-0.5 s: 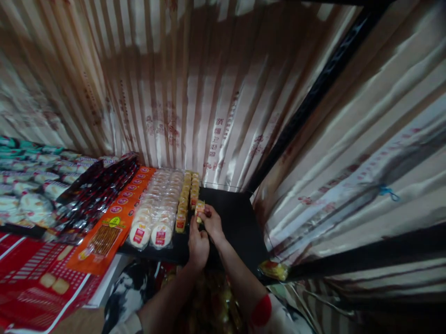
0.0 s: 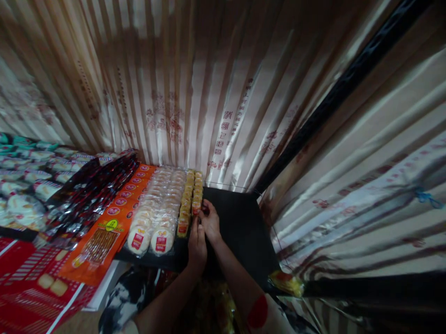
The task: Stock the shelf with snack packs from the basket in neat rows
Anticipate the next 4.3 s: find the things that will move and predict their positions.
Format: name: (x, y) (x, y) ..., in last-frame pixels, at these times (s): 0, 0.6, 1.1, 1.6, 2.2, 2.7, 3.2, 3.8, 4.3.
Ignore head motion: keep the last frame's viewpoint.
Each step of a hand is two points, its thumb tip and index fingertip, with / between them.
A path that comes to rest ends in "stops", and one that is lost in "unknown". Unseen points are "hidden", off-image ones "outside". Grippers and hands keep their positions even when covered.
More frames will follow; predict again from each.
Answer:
small yellow snack pack with red label: (286, 282) (286, 282) (286, 282) (290, 282) (284, 277) (247, 272) (212, 246) (196, 215) (196, 215)
left hand: (199, 226)/(199, 216) (201, 229)/(201, 220) (250, 280)/(256, 262) (285, 303)/(286, 271) (283, 299)/(281, 268) (252, 288)/(253, 281) (209, 260)/(210, 250) (201, 235)/(199, 223) (197, 236)/(197, 225)
right hand: (199, 211)/(202, 201) (207, 221)/(207, 210) (271, 296)/(259, 280) (288, 320)/(292, 291) (288, 322)/(289, 297) (260, 302)/(257, 279) (213, 261)/(213, 251) (200, 223)/(199, 217) (198, 222)/(201, 214)

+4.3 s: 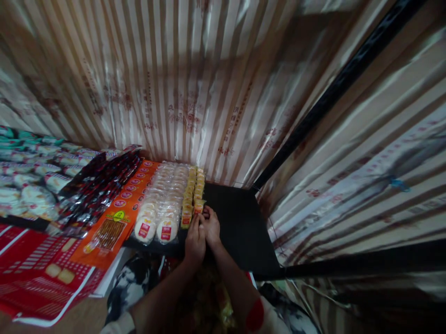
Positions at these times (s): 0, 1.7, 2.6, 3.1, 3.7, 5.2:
small yellow snack pack with red label: hidden hidden (212, 267) (203, 217) (197, 210) (198, 216)
right hand: (201, 214)/(203, 207) (233, 331)/(234, 324) (219, 273)/(215, 260) (207, 221)/(206, 217) (202, 215)/(201, 206) (195, 265)/(192, 264)

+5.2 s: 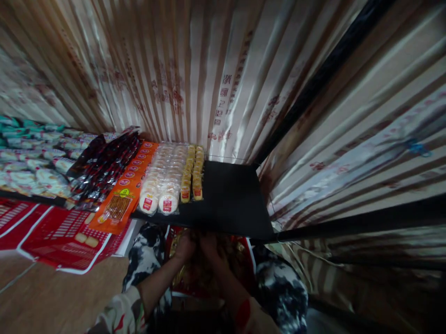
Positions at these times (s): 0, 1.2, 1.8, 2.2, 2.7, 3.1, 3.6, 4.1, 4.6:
small yellow snack pack with red label: hidden (207, 235) (200, 228) (203, 211) (203, 215) (199, 218) (197, 198) (195, 193) (195, 192)
left hand: (190, 241)/(195, 231) (200, 242)/(202, 235) (198, 219)/(197, 225) (194, 214)/(197, 215) (195, 219)/(198, 220) (195, 219)/(197, 214) (195, 215)/(200, 202) stops
right hand: (196, 233)/(194, 232) (210, 240)/(211, 229) (206, 231)/(202, 221) (205, 213)/(203, 210) (205, 220)/(207, 211) (204, 221)/(201, 206) (201, 203)/(201, 200) (199, 199)/(200, 190) (204, 187)/(204, 181)

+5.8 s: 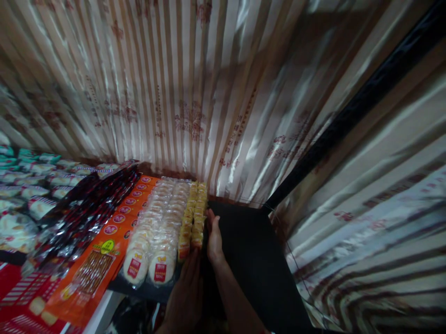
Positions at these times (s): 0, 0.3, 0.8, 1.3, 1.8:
left hand: (196, 280)/(204, 259) (199, 280)/(205, 259) (210, 287)/(209, 269) stops
right hand: (218, 217)/(209, 209) (217, 218)/(209, 210) (218, 212)/(210, 205) (217, 209)/(210, 202) (218, 205)/(210, 198)

